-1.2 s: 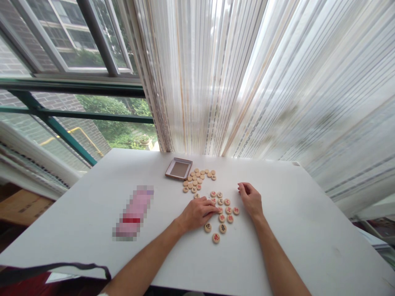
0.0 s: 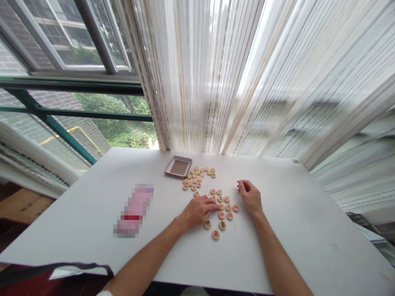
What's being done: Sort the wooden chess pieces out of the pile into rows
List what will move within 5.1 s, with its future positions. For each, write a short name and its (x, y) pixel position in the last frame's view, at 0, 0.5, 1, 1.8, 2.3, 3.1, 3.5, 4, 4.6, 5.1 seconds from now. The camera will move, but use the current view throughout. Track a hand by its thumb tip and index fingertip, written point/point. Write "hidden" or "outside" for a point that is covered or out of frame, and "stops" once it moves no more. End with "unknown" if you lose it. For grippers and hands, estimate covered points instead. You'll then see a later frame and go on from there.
round wooden chess piece with red character: (196, 194) (196, 194) (196, 194) hidden hidden (195, 183) (203, 192) (208, 199) (209, 198) (210, 201)
left hand: (213, 209)/(223, 208) (192, 192)/(199, 188) (199, 193)/(200, 181) (202, 183)/(205, 179) (205, 181)/(209, 175) (196, 185)/(196, 180) (205, 195)/(205, 190) (210, 205)/(209, 196) (210, 202)/(210, 195) (212, 206)/(214, 197)
right hand: (240, 182)/(238, 183) (240, 182)/(238, 183) (239, 182)/(238, 183) (240, 182)/(238, 184) (239, 182)/(237, 183) (234, 184)/(233, 185) (224, 193)/(221, 191) (213, 201)/(210, 199) (215, 200)/(211, 197) (212, 200)/(215, 202)

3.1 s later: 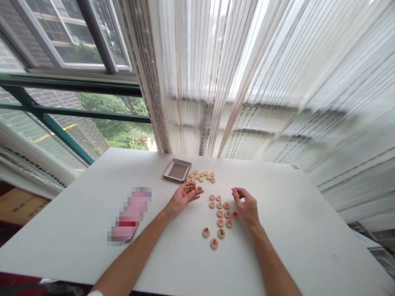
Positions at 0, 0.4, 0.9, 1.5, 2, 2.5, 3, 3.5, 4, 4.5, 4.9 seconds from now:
round wooden chess piece with red character: (194, 189) (203, 199) (207, 206) (209, 205) (210, 209) (206, 202) (207, 203) (209, 204) (207, 209) stops
left hand: (195, 191)/(195, 186) (204, 202)/(204, 197) (209, 212)/(208, 203) (209, 209)/(210, 201) (211, 214)/(213, 205) (207, 208)/(208, 200) (209, 208)/(208, 200) (208, 208)/(209, 202) (210, 212)/(207, 205) (210, 210)/(206, 208) (207, 205)/(207, 207)
right hand: (234, 191)/(233, 192) (223, 200)/(221, 198) (213, 209)/(210, 206) (214, 207)/(211, 204) (212, 207)/(214, 209) (218, 203)/(214, 201) (218, 204)/(215, 200) (213, 208)/(210, 203) (211, 212)/(207, 207) stops

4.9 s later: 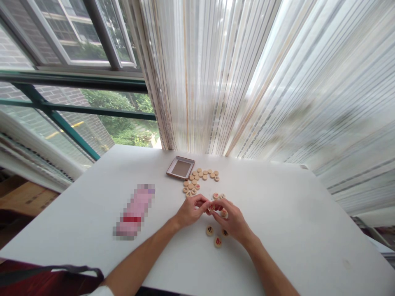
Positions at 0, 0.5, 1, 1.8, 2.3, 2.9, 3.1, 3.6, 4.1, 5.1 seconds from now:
left hand: (211, 204)/(211, 205) (211, 206)/(213, 201) (213, 209)/(215, 201) (214, 212)/(217, 205) (213, 210)/(214, 201) (212, 208)/(213, 201) (213, 210)/(212, 202) (212, 207)/(210, 206) (211, 207)/(213, 202) (214, 214)/(216, 206)

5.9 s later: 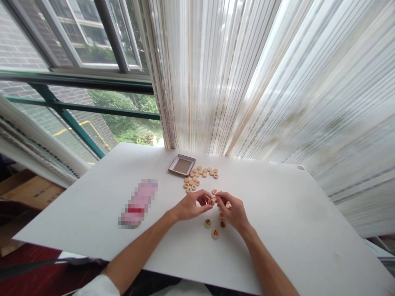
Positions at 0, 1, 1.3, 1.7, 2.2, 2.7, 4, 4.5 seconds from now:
round wooden chess piece with red character: (212, 201) (206, 233) stops
left hand: (212, 208)/(213, 201) (206, 239)/(208, 233) (206, 236)/(209, 232) (205, 236)/(211, 233) (204, 235)/(210, 233) (205, 236)/(210, 234) (196, 192)/(198, 185) (196, 186)/(195, 182)
right hand: (219, 199)/(216, 197) (229, 194)/(225, 193) (226, 237)/(217, 228) (222, 252)/(212, 236) (223, 252)/(214, 236) (223, 251)/(214, 237) (234, 241)/(229, 231) (237, 240)/(232, 230)

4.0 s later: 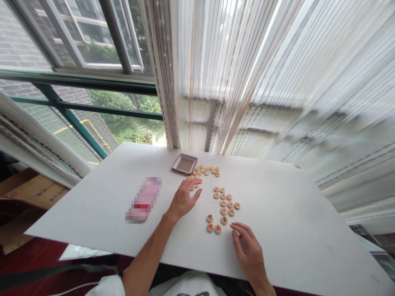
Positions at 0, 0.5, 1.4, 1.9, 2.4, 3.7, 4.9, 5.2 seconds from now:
round wooden chess piece: (197, 184) (197, 184) (198, 184) (208, 191) (215, 189) (225, 174) (217, 188) (217, 189)
left hand: (200, 189)/(202, 182) (199, 183)/(197, 180) (198, 186)/(200, 183) (210, 198)/(211, 190) (213, 191)/(217, 187) (211, 183)/(212, 182) (216, 194)/(218, 188) (216, 195)/(219, 190)
right hand: (236, 233)/(231, 225) (239, 232)/(234, 224) (238, 231)/(234, 224) (230, 219)/(227, 211) (218, 195)/(213, 189) (227, 179)/(226, 173) (218, 191)/(217, 188) (219, 190)/(217, 190)

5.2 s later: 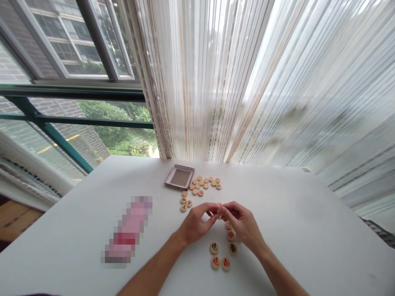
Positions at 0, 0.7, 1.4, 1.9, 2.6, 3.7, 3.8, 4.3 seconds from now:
left hand: (219, 216)/(222, 209) (216, 210)/(216, 201) (216, 210)/(217, 205) (217, 210)/(217, 210) (217, 211)/(218, 204) (218, 212)/(220, 203) (218, 212)/(220, 203) (220, 218)/(223, 208)
right hand: (223, 209)/(220, 208) (223, 212)/(219, 203) (221, 213)/(217, 205) (221, 217)/(215, 208) (222, 213)/(216, 204) (222, 209)/(219, 205) (222, 209)/(219, 205) (220, 211)/(222, 211)

